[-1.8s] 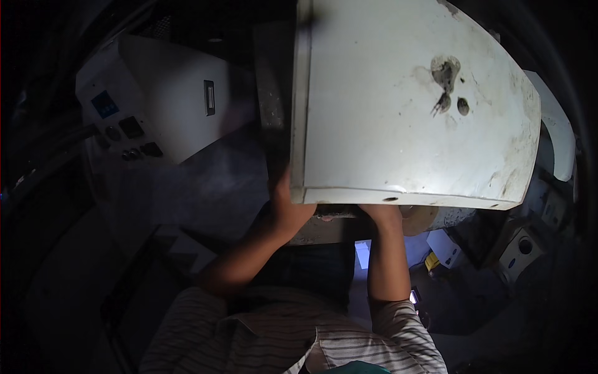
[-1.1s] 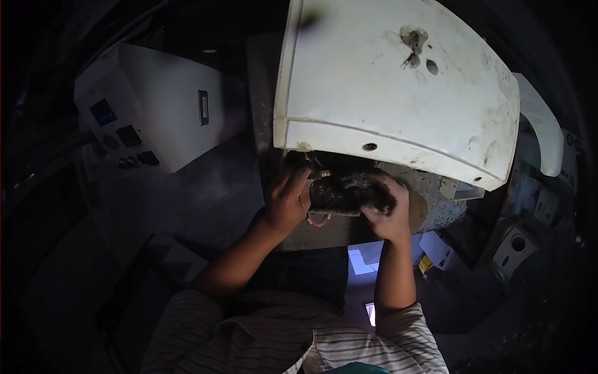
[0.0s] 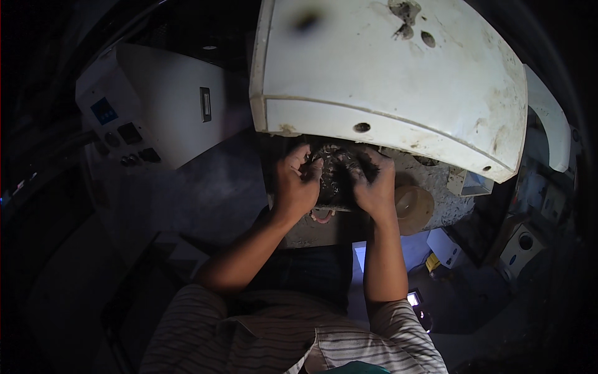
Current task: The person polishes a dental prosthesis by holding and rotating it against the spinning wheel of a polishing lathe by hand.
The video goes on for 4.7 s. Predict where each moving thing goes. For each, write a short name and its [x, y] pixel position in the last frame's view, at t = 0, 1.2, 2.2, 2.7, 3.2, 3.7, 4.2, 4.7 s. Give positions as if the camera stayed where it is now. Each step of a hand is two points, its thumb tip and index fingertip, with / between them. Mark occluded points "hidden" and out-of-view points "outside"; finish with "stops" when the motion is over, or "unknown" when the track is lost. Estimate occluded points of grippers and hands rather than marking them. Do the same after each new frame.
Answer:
pink denture with white teeth: [332, 154] [339, 149] [336, 149] [335, 152] [316, 154] [330, 149] hidden hidden
left hand: [319, 157]/[320, 160] [319, 150]/[321, 136] [322, 156]/[322, 146] [323, 152]/[322, 140] [299, 160]/[301, 147] [317, 160]/[318, 143] [311, 165]/[318, 150] [327, 164]/[328, 154]
right hand: [354, 165]/[349, 152] [350, 166]/[348, 151] [361, 173]/[359, 153] [359, 167]/[357, 152] [319, 180]/[324, 158] [352, 198]/[343, 183] [379, 204]/[384, 171] [360, 176]/[360, 164]

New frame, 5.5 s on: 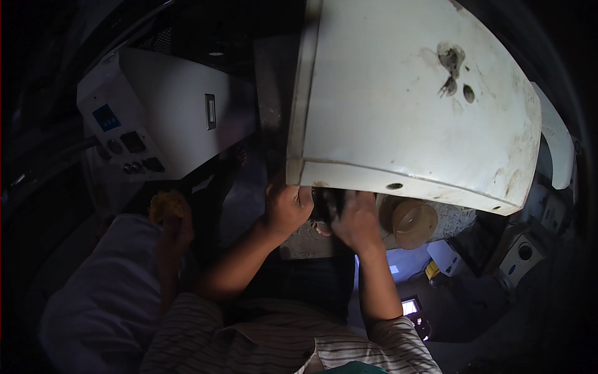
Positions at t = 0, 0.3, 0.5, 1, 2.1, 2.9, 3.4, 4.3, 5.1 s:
pink denture with white teeth: hidden hidden hidden hidden hidden [338, 169] [323, 182] hidden hidden
left hand: [303, 183]/[311, 169] [306, 185]/[309, 171] [320, 182]/[316, 163] [331, 173]/[329, 159] [328, 174]/[328, 160] [324, 177]/[331, 158] [301, 183]/[312, 170] [336, 173]/[331, 163] [302, 187]/[315, 171]
right hand: [334, 203]/[344, 187] [331, 214]/[336, 193] [369, 226]/[372, 194] [360, 187]/[359, 176] [364, 180]/[365, 165] [367, 182]/[368, 164] [333, 215]/[343, 190] [359, 190]/[361, 180] [316, 213]/[317, 194]

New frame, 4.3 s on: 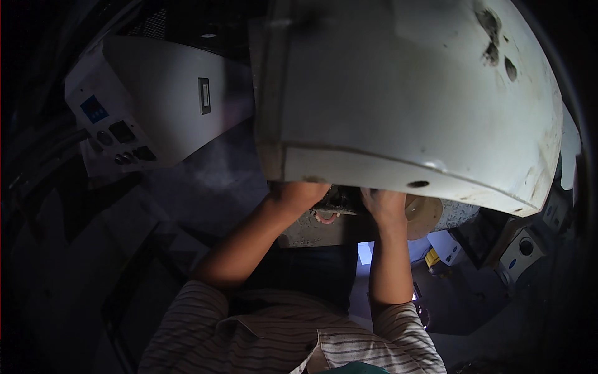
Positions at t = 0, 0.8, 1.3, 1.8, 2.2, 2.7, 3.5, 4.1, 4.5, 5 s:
pink denture with white teeth: hidden hidden hidden hidden hidden hidden hidden [329, 146] [327, 152] [352, 149]
left hand: [337, 157]/[332, 147] [301, 172]/[314, 155] [322, 165]/[324, 153] [346, 157]/[341, 128] [317, 153]/[325, 133] [310, 163]/[319, 147] [331, 156]/[332, 147] [303, 153]/[311, 136] [302, 158]/[313, 140] [328, 154]/[335, 136]
right hand: [361, 175]/[364, 165] [315, 199]/[317, 179] [365, 202]/[371, 177] [366, 174]/[369, 164] [368, 182]/[370, 173] [336, 194]/[337, 186] [370, 176]/[370, 161] [309, 218]/[318, 169] [340, 220]/[340, 189] [374, 172]/[376, 154]

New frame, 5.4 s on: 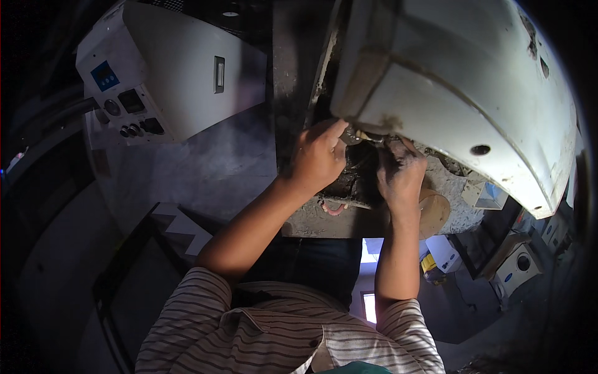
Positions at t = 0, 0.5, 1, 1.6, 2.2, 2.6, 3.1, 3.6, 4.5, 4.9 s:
pink denture with white teeth: [363, 137] [360, 147] [358, 132] [343, 147] [366, 134] [363, 135] [363, 145] [356, 135] [345, 142] [364, 135]
left hand: [338, 138]/[344, 127] [335, 148]/[351, 135] [336, 138]/[346, 121] [321, 153]/[331, 134] [341, 136]/[350, 121] [335, 135]/[345, 121] [337, 144]/[352, 130] [329, 137]/[343, 121] [325, 149]/[340, 128] [342, 138]/[353, 123]
right hand: [385, 157]/[386, 147] [392, 188]/[398, 156] [380, 157]/[382, 148] [354, 206]/[351, 185] [385, 157]/[387, 135] [379, 151]/[381, 137] [375, 167]/[380, 143] [373, 157]/[379, 143] [371, 184]/[379, 152] [387, 158]/[387, 138]

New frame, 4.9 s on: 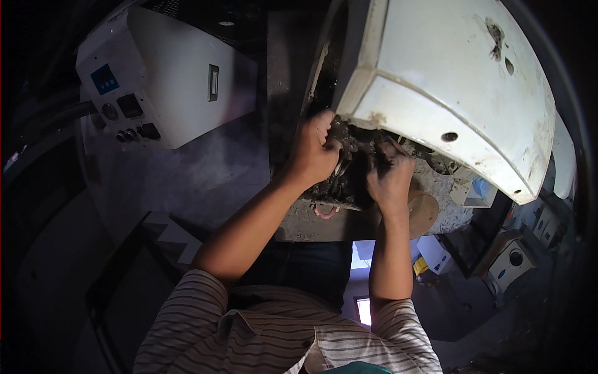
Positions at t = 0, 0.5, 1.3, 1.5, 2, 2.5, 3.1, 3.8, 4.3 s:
pink denture with white teeth: [353, 140] [352, 140] [352, 139] [340, 156] [352, 140] [334, 149] [341, 153] [329, 146] [323, 161]
left hand: [332, 144]/[343, 129] [335, 147]/[338, 138] [332, 149]/[340, 138] [322, 161]/[333, 145] [343, 147]/[338, 141] [311, 159]/[321, 141] [321, 153]/[334, 135] [323, 157]/[329, 134] [324, 166]/[316, 135]
right hand: [376, 162]/[375, 143] [373, 163]/[375, 147] [375, 167]/[376, 150] [376, 188]/[381, 159] [377, 165]/[377, 145] [362, 167]/[368, 136] [373, 195]/[378, 165] [361, 166]/[364, 148] [340, 129]/[349, 101]

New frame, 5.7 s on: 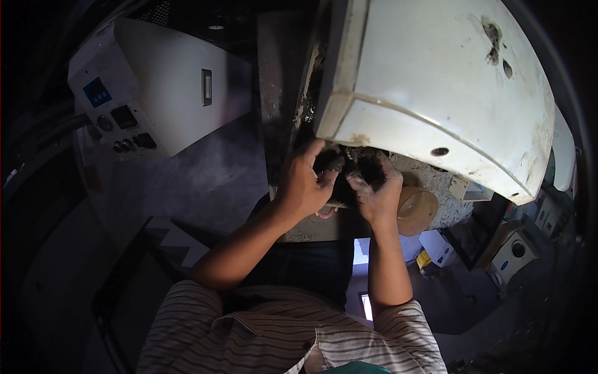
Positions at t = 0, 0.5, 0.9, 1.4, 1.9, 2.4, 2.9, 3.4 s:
pink denture with white teeth: [335, 162] [339, 160] [341, 146] [340, 151] [340, 157] [339, 151] stops
left hand: [331, 170]/[334, 151] [329, 155]/[324, 142] [330, 151]/[318, 134] [328, 158]/[327, 142] [326, 151]/[313, 141] [324, 160]/[313, 142] [331, 162]/[332, 136] [326, 159]/[331, 135]
right hand: [354, 174]/[364, 158] [368, 174]/[372, 156] [371, 166]/[375, 151] [365, 173]/[366, 154] [366, 171]/[369, 160] [368, 171]/[369, 155] [371, 165]/[370, 146] [368, 167]/[365, 148]

